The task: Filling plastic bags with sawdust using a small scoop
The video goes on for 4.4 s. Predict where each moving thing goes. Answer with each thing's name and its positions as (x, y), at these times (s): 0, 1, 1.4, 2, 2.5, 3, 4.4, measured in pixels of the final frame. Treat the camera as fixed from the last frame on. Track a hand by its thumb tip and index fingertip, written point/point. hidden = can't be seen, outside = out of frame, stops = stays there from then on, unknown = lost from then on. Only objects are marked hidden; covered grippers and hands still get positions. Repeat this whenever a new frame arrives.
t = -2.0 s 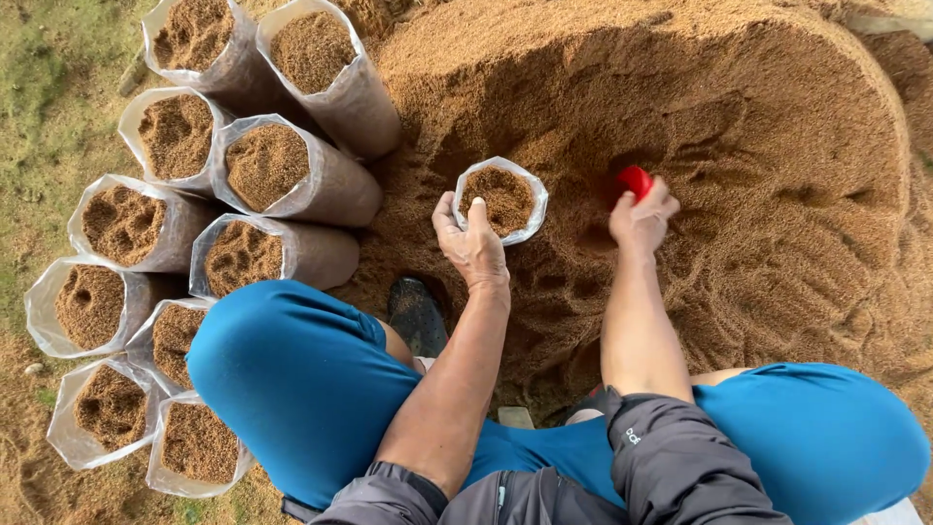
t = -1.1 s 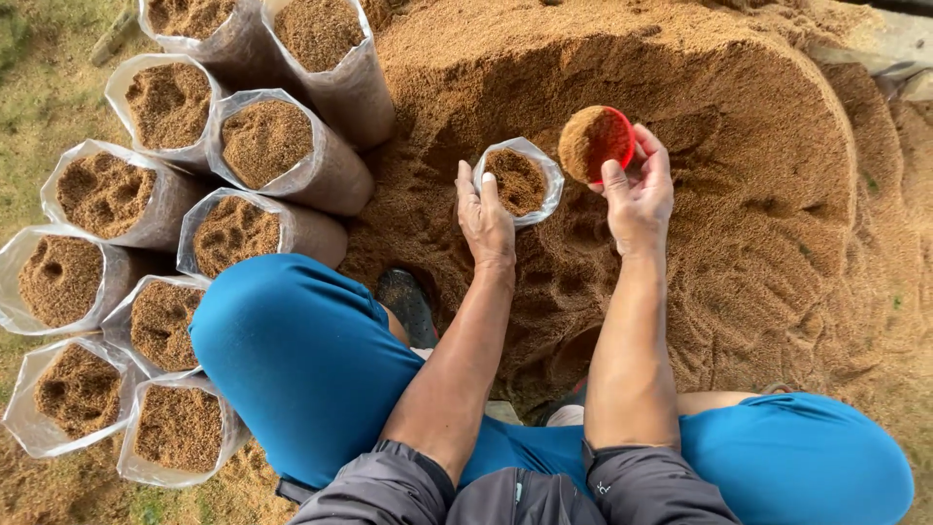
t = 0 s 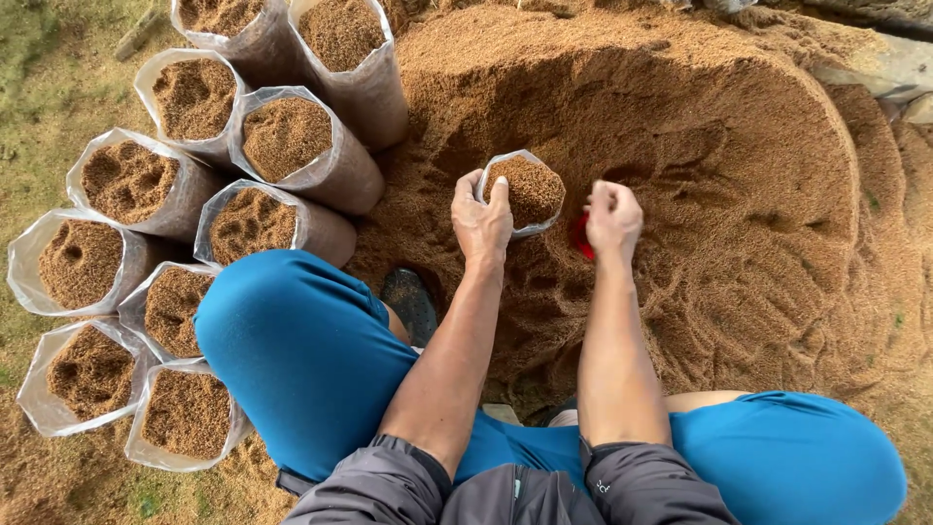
red plastic scoop: (582, 236) (582, 236) (582, 236) (582, 236) (582, 236) (582, 236) (639, 209)
left hand: (500, 183)/(484, 174) (496, 178)/(503, 169) (497, 210)/(468, 195) (482, 193)/(479, 173) (479, 198)/(457, 171) (483, 211)/(463, 194) (484, 193)/(460, 173)
right hand: (592, 182)/(596, 186) (537, 194)/(546, 178) (541, 185)/(546, 175) (526, 210)/(539, 165) (549, 187)/(551, 186) (535, 178)/(537, 172) (635, 226)/(641, 213)

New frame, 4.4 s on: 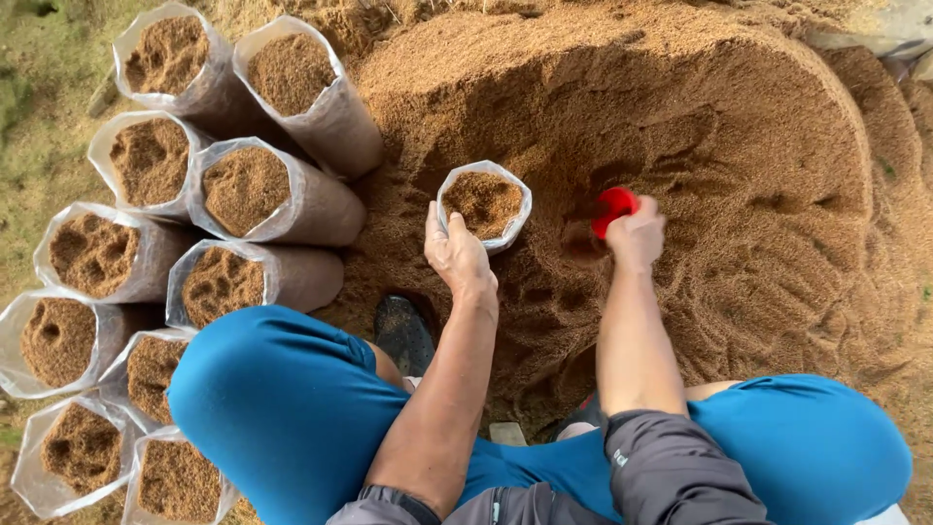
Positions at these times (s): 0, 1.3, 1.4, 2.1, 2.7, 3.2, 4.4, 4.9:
red plastic scoop: (615, 210) (567, 146) (538, 156) (585, 190) (588, 236) stops
clear plastic bag of sawdust: (484, 207) (496, 190) (494, 189) (492, 200) (495, 215) (497, 218) (483, 210) (492, 221)
left hand: (454, 214)/(429, 196) (470, 206)/(439, 182) (471, 204)/(442, 181) (466, 200)/(446, 188) (471, 222)/(463, 210) (454, 225)/(459, 210) (457, 235)/(437, 166) (450, 201)/(455, 180)
right hand: (622, 220)/(627, 205) (574, 157)/(593, 129) (547, 169)/(581, 130) (599, 186)/(634, 192) (518, 217)/(523, 194) (526, 219)/(531, 196) (498, 211)/(503, 177) (516, 193)/(517, 185)

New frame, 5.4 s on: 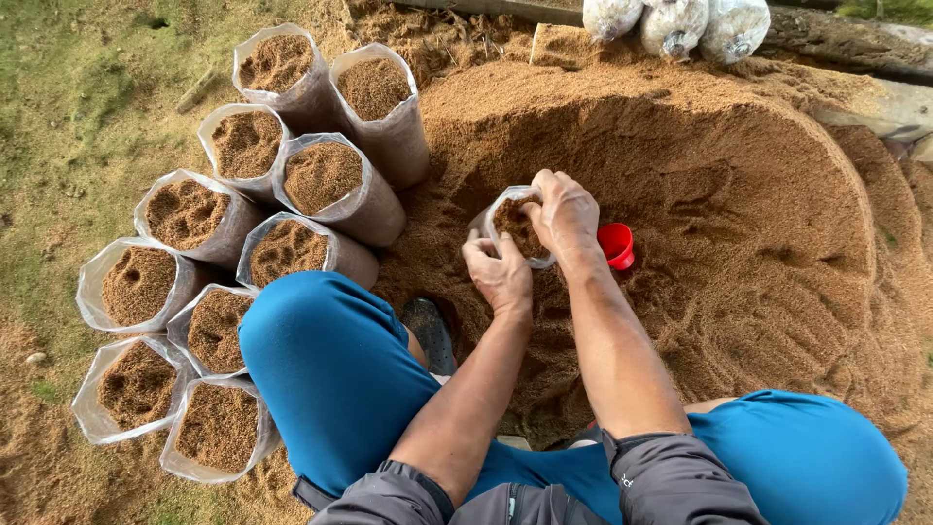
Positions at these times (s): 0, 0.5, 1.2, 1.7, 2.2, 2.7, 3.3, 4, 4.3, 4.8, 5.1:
red plastic scoop: (615, 245) (615, 245) (611, 237) (653, 205) (624, 173) (615, 182) (562, 187) (624, 208) (603, 247) (624, 253) (624, 253)
clear plastic bag of sawdust: (520, 226) (517, 224) (525, 222) (518, 221) (524, 219) (530, 207) (536, 210) (540, 217) (542, 223) (529, 231) (523, 230)
left hand: (505, 237)/(488, 242) (493, 214)/(490, 219) (490, 216)/(481, 203) (488, 211)/(480, 196) (492, 207)/(479, 194) (502, 199)/(480, 181) (511, 197)/(495, 178) (530, 206)/(498, 188) (526, 209)/(502, 193) (504, 220)/(508, 211) (501, 237)/(484, 236)
right hand: (534, 205)/(541, 197) (522, 217)/(535, 192) (604, 221)/(638, 222) (662, 216)/(677, 213) (609, 191)/(629, 168) (630, 192)/(633, 185) (557, 208)/(600, 171) (638, 212)/(648, 224) (601, 238)/(636, 242) (542, 220)/(545, 211) (544, 209)/(547, 205)

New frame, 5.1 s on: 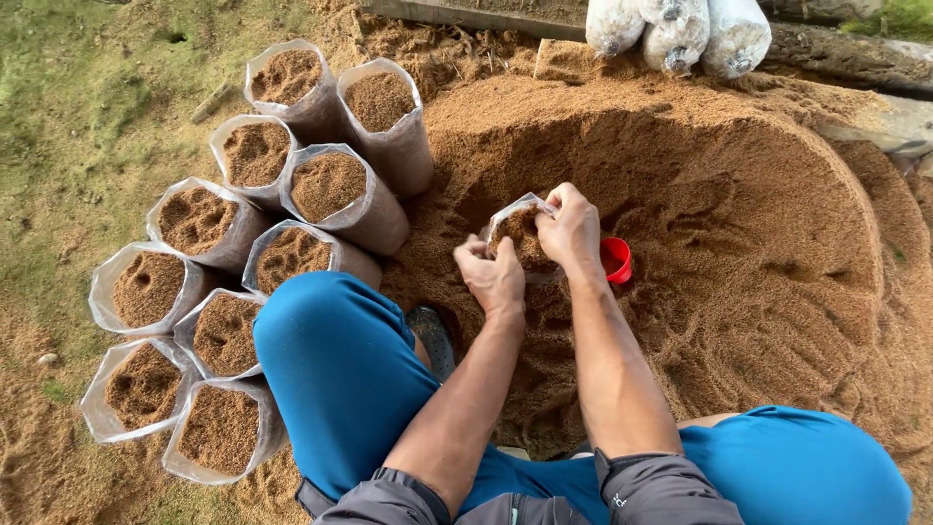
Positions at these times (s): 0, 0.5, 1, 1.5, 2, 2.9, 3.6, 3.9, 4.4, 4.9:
red plastic scoop: (615, 260) (615, 260) (615, 260) (615, 260) (615, 260) (615, 260) (602, 259) (599, 259) (646, 239) (595, 229)
clear plastic bag of sawdust: (522, 236) (522, 236) (519, 234) (527, 236) (524, 242) (522, 235) (531, 229) (525, 228) (526, 225) (532, 216)
left hand: (500, 243)/(483, 242) (488, 231)/(485, 215) (496, 226)/(493, 209) (495, 238)/(490, 209) (499, 262)/(459, 221) (489, 233)/(482, 220) (516, 218)/(489, 213) (496, 211)/(483, 212) (486, 204)/(484, 204) (497, 208)/(483, 197)
right hand: (543, 216)/(546, 211) (533, 236)/(550, 205) (531, 224)/(538, 198) (544, 223)/(557, 209) (552, 219)/(554, 218) (545, 242)/(557, 208) (541, 206)/(561, 185) (605, 229)/(638, 229) (652, 252)/(665, 239) (587, 236)/(603, 228)

